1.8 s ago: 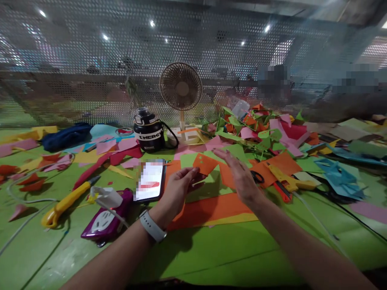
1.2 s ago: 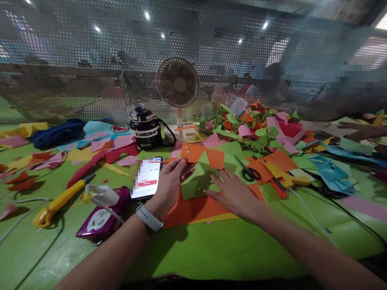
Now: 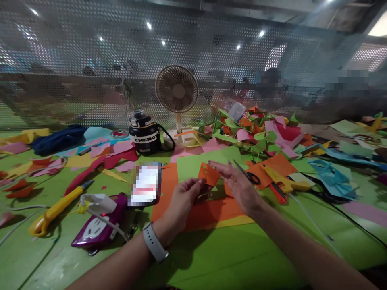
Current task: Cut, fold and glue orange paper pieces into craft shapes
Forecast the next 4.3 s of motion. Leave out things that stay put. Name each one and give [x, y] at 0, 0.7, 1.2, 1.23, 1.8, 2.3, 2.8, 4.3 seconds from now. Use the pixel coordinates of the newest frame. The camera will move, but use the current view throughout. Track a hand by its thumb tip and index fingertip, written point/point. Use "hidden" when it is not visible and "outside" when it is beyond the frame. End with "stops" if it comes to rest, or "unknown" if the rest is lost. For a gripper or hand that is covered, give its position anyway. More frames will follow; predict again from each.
orange paper craft piece with dots: [212, 176] [206, 173] [214, 174] [214, 175] [220, 182] stops
left hand: [208, 179]/[205, 183] [209, 179]/[206, 183] [211, 181]/[208, 183] [212, 182]/[209, 184] [220, 192]/[213, 192] [218, 191]/[210, 194] [217, 189]/[209, 193] [214, 187]/[209, 190]
right hand: [228, 164]/[209, 165] [212, 183]/[203, 170] [218, 174]/[212, 161] [219, 172]/[214, 160] [218, 173]/[215, 164] [217, 175]/[213, 164] [217, 174]/[214, 164] [217, 181]/[215, 161]

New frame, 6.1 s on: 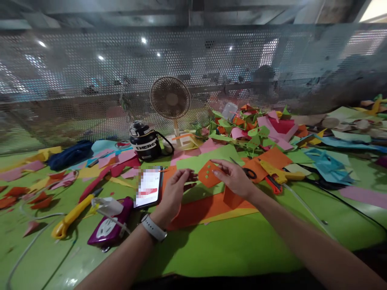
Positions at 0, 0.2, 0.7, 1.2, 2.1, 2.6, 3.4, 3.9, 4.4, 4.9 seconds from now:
orange paper craft piece with dots: [214, 177] [214, 178] [213, 180] [211, 181] [216, 179] [216, 179] [208, 170] [205, 166] [197, 173] [196, 173]
left hand: [192, 169]/[193, 175] [197, 172]/[197, 174] [206, 179]/[200, 170] [205, 180]/[198, 166] [207, 184]/[200, 167] [209, 185]/[201, 167] [193, 173]/[186, 162] [204, 177]/[204, 176] [206, 182]/[205, 174] [205, 182]/[200, 177]
right hand: [213, 172]/[209, 161] [213, 172]/[209, 161] [211, 175]/[206, 164] [212, 176]/[204, 165] [213, 172]/[209, 159] [206, 176]/[209, 159] [217, 164]/[222, 171] [217, 165]/[217, 167] [210, 171]/[208, 169] [224, 155]/[222, 152]

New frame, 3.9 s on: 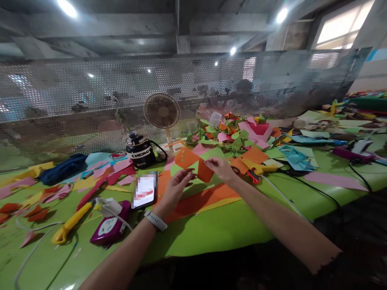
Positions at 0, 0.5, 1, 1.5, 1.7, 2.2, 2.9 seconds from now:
orange paper craft piece with dots: [194, 164] [187, 171] [186, 171] [182, 171] [181, 170] stops
yellow hot glue gun: [256, 168] [256, 168] [256, 168] [256, 168] [256, 168] [256, 146] [213, 168]
left hand: [193, 173]/[194, 173] [196, 177]/[195, 172] [195, 178]/[190, 175] [192, 177]/[188, 175] [193, 177]/[188, 175] [191, 173]/[187, 172] [188, 170]/[185, 168]
right hand: [204, 163]/[205, 165] [199, 168]/[197, 167] [208, 153]/[207, 151] [268, 157]/[260, 148] [264, 172]/[252, 162] [249, 154]/[248, 154] [205, 176]/[207, 174]

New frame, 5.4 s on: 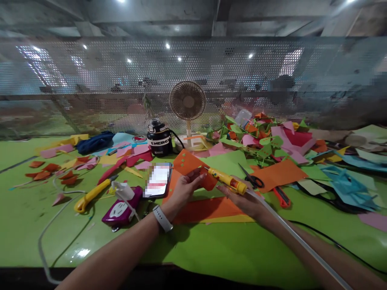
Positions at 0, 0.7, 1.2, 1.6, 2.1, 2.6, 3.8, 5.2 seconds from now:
orange paper craft piece with dots: [195, 168] [194, 169] [194, 168] [193, 168] [192, 165] [190, 162] [185, 157] [188, 166]
yellow hot glue gun: [230, 182] [229, 182] [229, 182] [229, 182] [226, 185] [258, 179] hidden [286, 191]
left hand: [207, 176]/[206, 170] [206, 176]/[204, 168] [206, 176]/[204, 168] [206, 176]/[204, 169] [205, 175]/[202, 170] [200, 170]/[196, 166] [192, 162]/[188, 156] [196, 169]/[192, 166]
right hand: [219, 189]/[222, 189] [219, 189]/[226, 192] [219, 188]/[228, 192] [220, 189]/[230, 193] [223, 191]/[230, 193] [261, 192]/[258, 182] [250, 198]/[240, 184] [224, 165]/[209, 178]

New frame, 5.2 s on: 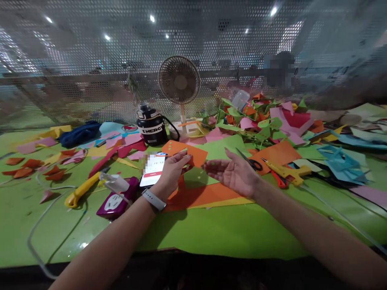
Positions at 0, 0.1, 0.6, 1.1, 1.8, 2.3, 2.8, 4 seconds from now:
orange paper craft piece with dots: [185, 153] [188, 154] [205, 164] [205, 163] [207, 165] [207, 165] [204, 161] [199, 157]
left hand: [194, 155]/[190, 153] [198, 158]/[194, 156] [211, 169]/[209, 165] [213, 169]/[211, 166] [217, 174]/[213, 169] [218, 176]/[210, 168] [215, 170]/[206, 162] [213, 169]/[211, 167]
right hand: [224, 149]/[209, 164] [229, 146]/[212, 157] [227, 150]/[209, 155] [214, 161]/[213, 161] [216, 163]/[215, 164] [217, 163]/[216, 163] [220, 160]/[221, 160] [216, 166]/[217, 169]

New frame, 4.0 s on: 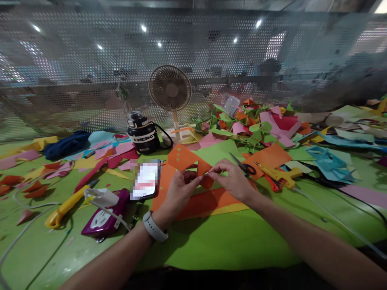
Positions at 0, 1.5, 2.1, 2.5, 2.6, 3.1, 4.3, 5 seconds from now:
orange paper craft piece with dots: [192, 164] [200, 167] [201, 167] [201, 166] [201, 166] [202, 167] [205, 172] [203, 174]
left hand: [206, 176]/[203, 174] [211, 183]/[208, 172] [210, 183]/[208, 172] [210, 183]/[208, 172] [210, 183]/[208, 172] [211, 184]/[208, 172] [211, 181]/[208, 179] [208, 176]/[207, 180]
right hand: [209, 173]/[210, 176] [211, 167]/[215, 171] [213, 167]/[214, 171] [213, 167]/[214, 170] [213, 167]/[214, 170] [216, 163]/[218, 162] [212, 165]/[211, 156] [210, 170]/[207, 158]

